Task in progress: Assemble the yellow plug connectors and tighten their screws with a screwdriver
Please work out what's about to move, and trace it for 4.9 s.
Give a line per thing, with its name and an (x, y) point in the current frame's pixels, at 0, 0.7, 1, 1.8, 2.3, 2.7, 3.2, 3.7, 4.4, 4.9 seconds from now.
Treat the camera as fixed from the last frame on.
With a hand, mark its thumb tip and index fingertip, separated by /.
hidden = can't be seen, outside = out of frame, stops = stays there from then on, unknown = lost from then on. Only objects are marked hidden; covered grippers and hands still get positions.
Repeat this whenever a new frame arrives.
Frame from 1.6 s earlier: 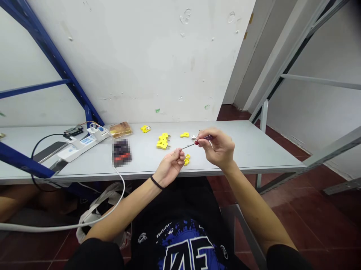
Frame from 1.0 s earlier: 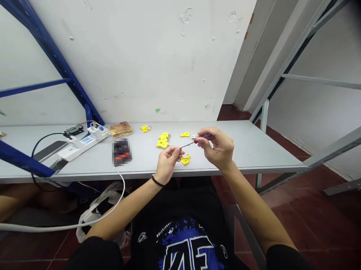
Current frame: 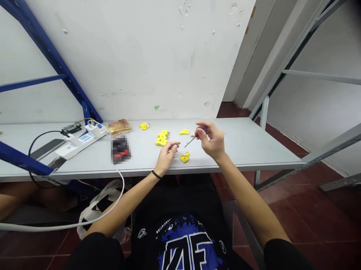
purple-handled screwdriver: (196, 136) (190, 141) (189, 141) (186, 142) (186, 142) (187, 141) (188, 141) (188, 141) (185, 142) (189, 140)
left hand: (178, 145)/(181, 144) (191, 163)/(187, 155) (191, 163)/(187, 155) (191, 163)/(185, 159) (189, 163)/(184, 158) (189, 163)/(184, 158) (189, 163)/(184, 158) (189, 163)/(184, 159) (189, 163)/(184, 158) (186, 160)/(185, 154)
right hand: (199, 131)/(196, 126) (189, 136)/(186, 133) (189, 136)/(186, 133) (183, 141)/(179, 136) (181, 140)/(178, 132) (181, 138)/(182, 133) stops

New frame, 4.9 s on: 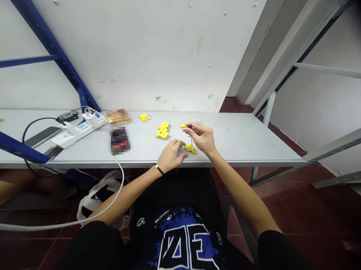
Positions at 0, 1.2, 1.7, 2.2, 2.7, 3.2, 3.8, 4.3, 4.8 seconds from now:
purple-handled screwdriver: (191, 133) (190, 134) (189, 136) (190, 136) (191, 136) (188, 136) (189, 135) (205, 130) (202, 130)
yellow plug housing: (191, 149) (187, 151) (187, 151) (187, 151) (187, 151) (186, 150) (187, 151) (182, 153) (176, 151)
left hand: (187, 154)/(186, 148) (186, 155)/(184, 148) (187, 155)/(184, 148) (187, 155)/(184, 148) (186, 155)/(183, 148) (187, 155)/(183, 148) (186, 155)/(183, 149) (185, 158)/(189, 154) (172, 153)/(180, 146)
right hand: (185, 130)/(184, 128) (186, 130)/(187, 129) (189, 132)/(184, 129) (188, 130)/(183, 123) (188, 130)/(188, 130) (189, 131)/(183, 127) (187, 130)/(187, 128) (201, 127)/(199, 126) (197, 133)/(195, 131)

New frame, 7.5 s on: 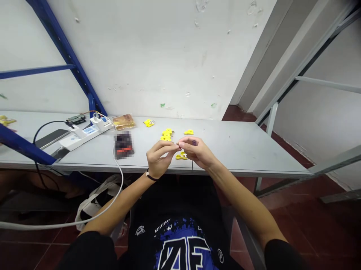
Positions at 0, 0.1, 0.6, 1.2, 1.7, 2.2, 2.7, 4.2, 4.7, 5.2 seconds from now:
purple-handled screwdriver: (193, 153) (192, 153) (198, 149) (208, 145) (207, 146) (205, 140) (196, 143) (194, 144) stops
small screw: (178, 145) (178, 144) (179, 146) (189, 152) (189, 153) (187, 150) (188, 153) hidden hidden hidden
left hand: (179, 149)/(180, 148) (179, 148)/(179, 147) (180, 147)/(180, 147) (189, 153)/(187, 157) (189, 153)/(187, 154) (186, 149)/(188, 150) (186, 160)/(188, 149) (185, 157)/(186, 150) stops
right hand: (179, 144)/(179, 146) (178, 144)/(179, 147) (185, 139)/(184, 144) (237, 127)/(223, 141) (231, 133)/(215, 143) (216, 132)/(207, 137) (198, 133)/(195, 140) (195, 138)/(193, 143) (186, 142)/(187, 145) (191, 139)/(187, 134)

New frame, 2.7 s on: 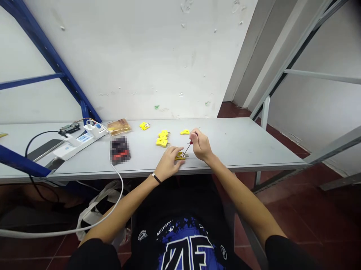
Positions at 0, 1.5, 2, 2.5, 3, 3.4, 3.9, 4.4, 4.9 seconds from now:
right hand: (193, 133)/(191, 140) (190, 138)/(189, 143) (182, 142)/(183, 145) (187, 139)/(182, 135) (183, 142)/(182, 138) (183, 142)/(181, 139) (180, 143)/(180, 139) (185, 139)/(180, 134) (184, 140)/(179, 132)

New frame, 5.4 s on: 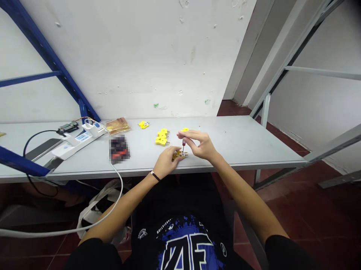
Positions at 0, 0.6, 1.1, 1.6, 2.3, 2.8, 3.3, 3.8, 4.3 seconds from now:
small screw: (200, 127) (200, 127) (200, 127) (200, 127) (200, 127) (200, 127) (200, 127) (198, 125) (188, 129)
right hand: (184, 140)/(177, 135) (181, 141)/(180, 135) (184, 141)/(177, 134) (185, 140)/(177, 136) (184, 142)/(177, 138) (184, 138)/(181, 139) (209, 118)/(204, 119) (202, 127)/(198, 126) (190, 131)/(189, 132)

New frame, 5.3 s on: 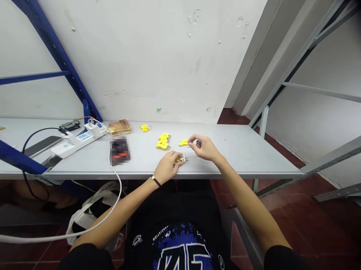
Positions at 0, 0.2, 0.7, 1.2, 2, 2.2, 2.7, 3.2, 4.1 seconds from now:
purple-handled screwdriver: (199, 143) (193, 152) (191, 155) (201, 145) (192, 150) (192, 150) (188, 149) stops
small screw: (188, 143) (185, 153) (182, 156) hidden hidden hidden hidden hidden hidden
right hand: (190, 144)/(189, 144) (188, 155)/(186, 156) (185, 157)/(182, 158) (197, 141)/(195, 144) (200, 141)/(196, 147) (199, 141)/(196, 146) (189, 139)/(188, 145) (186, 141)/(186, 145) (181, 144)/(181, 136)

